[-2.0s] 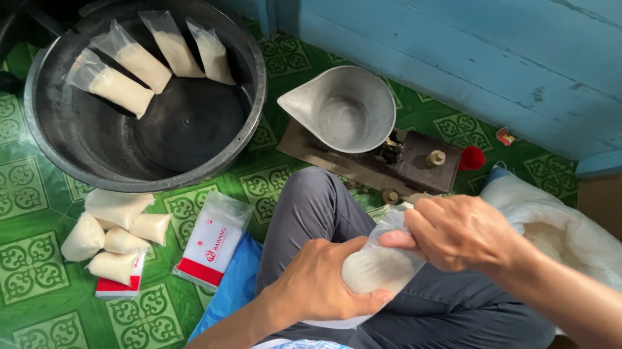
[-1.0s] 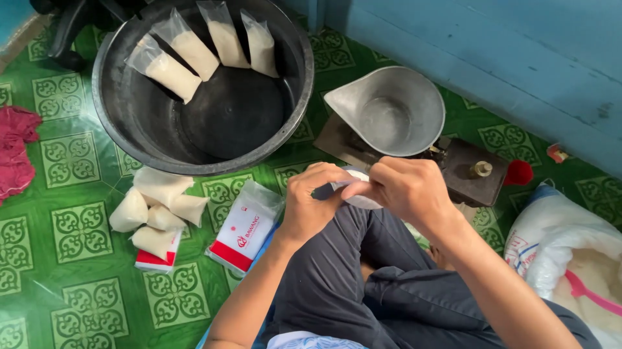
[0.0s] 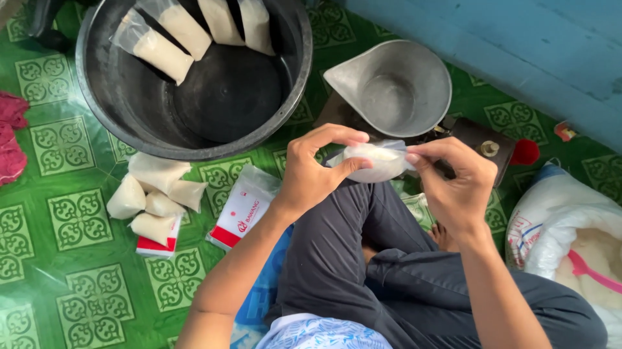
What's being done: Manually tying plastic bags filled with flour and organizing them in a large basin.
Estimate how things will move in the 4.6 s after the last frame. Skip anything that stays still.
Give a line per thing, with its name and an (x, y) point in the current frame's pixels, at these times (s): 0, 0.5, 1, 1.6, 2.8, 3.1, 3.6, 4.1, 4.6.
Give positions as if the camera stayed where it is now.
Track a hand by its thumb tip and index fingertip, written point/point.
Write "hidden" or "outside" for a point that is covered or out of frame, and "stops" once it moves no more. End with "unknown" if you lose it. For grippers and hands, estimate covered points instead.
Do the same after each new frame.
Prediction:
small clear plastic bag of flour: (373, 163) (368, 159) (368, 158) (366, 162) (374, 186) (380, 190) (374, 182) (394, 182) (386, 185)
left hand: (377, 160)/(368, 141) (350, 198)/(317, 172) (338, 188)/(317, 161) (317, 154)/(304, 124) (371, 190)/(367, 164) (358, 188)/(375, 169) (359, 178)/(348, 175) (343, 181)/(346, 179) (359, 172)/(359, 167)
right hand: (409, 151)/(409, 153) (403, 145)/(405, 147) (409, 156)/(413, 149) (405, 161)/(407, 155) (395, 163)/(388, 172) (403, 167)/(397, 180) (405, 171)/(400, 176) (413, 189)/(401, 175) (384, 222)/(394, 163)

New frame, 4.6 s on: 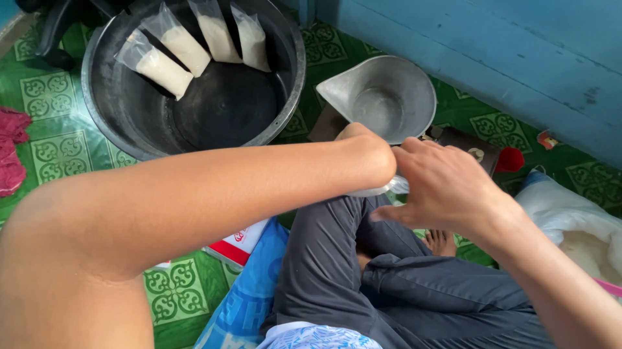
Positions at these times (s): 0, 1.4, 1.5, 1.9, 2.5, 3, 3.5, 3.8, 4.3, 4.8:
small clear plastic bag of flour: (381, 187) hidden hidden (370, 194) (376, 193) (377, 207) (386, 216) (381, 208) (372, 203) (372, 202)
left hand: (354, 175)/(354, 171) (339, 170)/(342, 169) (337, 170)/(340, 173) (347, 167)/(350, 172) (354, 169)/(353, 171) (354, 182)/(349, 192) (356, 206)/(350, 209) (357, 190)/(352, 206) (350, 181)/(345, 192) (337, 191)/(335, 194)
right hand: (380, 219)/(388, 163) (374, 178)/(391, 170) (378, 177)/(391, 175) (380, 177)/(393, 187) (383, 178)/(405, 188) (396, 200)/(409, 203) (403, 218)/(406, 209) (386, 208)/(407, 205) (387, 188)/(401, 198) (383, 194)/(397, 206)

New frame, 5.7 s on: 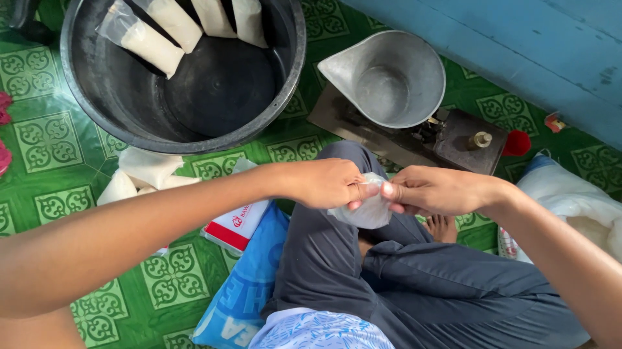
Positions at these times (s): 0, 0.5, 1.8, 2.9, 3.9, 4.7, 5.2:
small clear plastic bag of flour: (365, 206) (371, 199) (375, 211) (467, 232) (605, 312) (472, 217) (448, 195)
left hand: (372, 188)/(349, 212) (374, 168)/(353, 205) (362, 207)/(350, 231) (457, 223)/(450, 220) (445, 253)/(442, 276) (436, 210)/(423, 201) (446, 175)/(427, 184)
right hand: (379, 189)/(409, 216) (379, 167)/(402, 205) (381, 219)/(381, 240) (446, 236)/(453, 243) (581, 281)/(610, 300) (499, 180)/(509, 188) (502, 166)/(497, 173)

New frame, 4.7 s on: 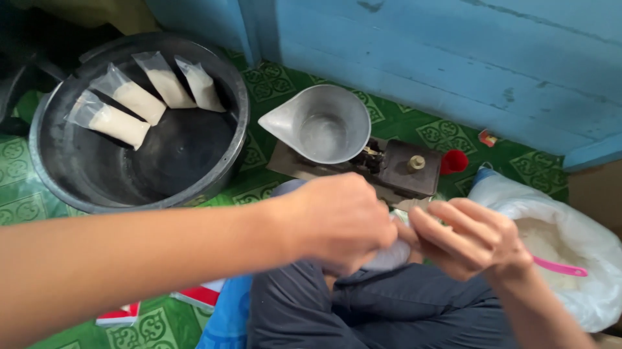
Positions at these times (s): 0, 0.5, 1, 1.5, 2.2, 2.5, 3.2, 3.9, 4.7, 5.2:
small clear plastic bag of flour: (391, 250) (382, 229) (409, 252) (408, 265) (404, 234) (389, 223) (436, 237) outside (316, 228) (292, 212)
left hand: (362, 247)/(350, 241) (375, 212)/(364, 221) (407, 226)/(397, 242) (401, 234)/(394, 250) (401, 235)/(402, 244) (388, 219)/(384, 233) (420, 240)/(409, 227) outside (308, 218)/(299, 227) (281, 202)/(287, 224)
right hand: (405, 214)/(414, 220) (422, 197)/(420, 204) (437, 219)/(436, 243) (426, 232)/(432, 240) (422, 235)/(430, 246) (404, 221)/(405, 238) (401, 247)/(413, 262) (401, 289)/(412, 289) (334, 220)/(358, 243) (314, 205)/(317, 225)

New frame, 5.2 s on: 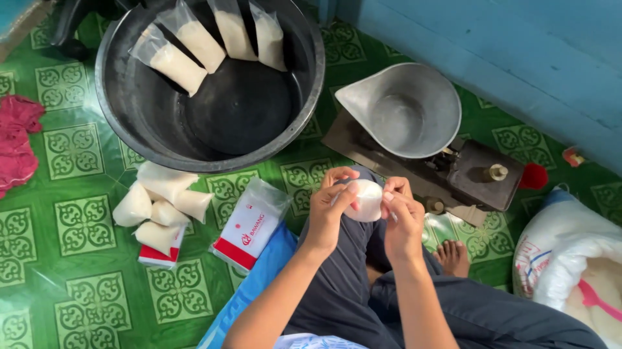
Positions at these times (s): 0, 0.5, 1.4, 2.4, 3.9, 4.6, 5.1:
small clear plastic bag of flour: (363, 201) (364, 198) (363, 197) (358, 197) (345, 205) (351, 202) (354, 197)
left hand: (357, 188)/(357, 211) (358, 199)/(368, 196) (363, 191)/(346, 184) (367, 191)/(363, 185) (346, 194)/(349, 181) (354, 192)/(351, 195) (342, 180)/(339, 190)
right hand: (387, 198)/(385, 219) (388, 194)/(372, 205) (381, 187)/(393, 169) (374, 183)/(366, 183) (349, 199)/(353, 206) (355, 190)/(361, 199) (373, 190)/(377, 201)

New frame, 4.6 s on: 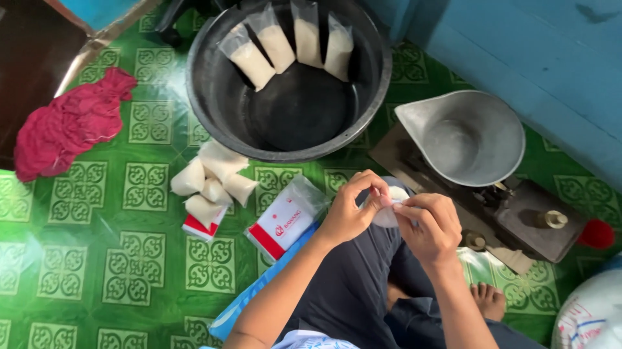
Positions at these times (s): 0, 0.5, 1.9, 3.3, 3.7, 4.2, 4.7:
small clear plastic bag of flour: (389, 207) (393, 204) (400, 212) (404, 222) stops
left hand: (394, 198)/(390, 201) (384, 184)/(379, 193) (403, 205)/(394, 218) (413, 210)/(408, 210) (411, 209)/(397, 197) (407, 209)/(399, 205) (408, 213)/(407, 214)
right hand: (396, 197)/(400, 207) (414, 201)/(415, 213) (412, 210)/(419, 216) (411, 209)/(418, 228) (412, 212)/(412, 207) (413, 213)/(416, 207) (416, 207)/(414, 208)

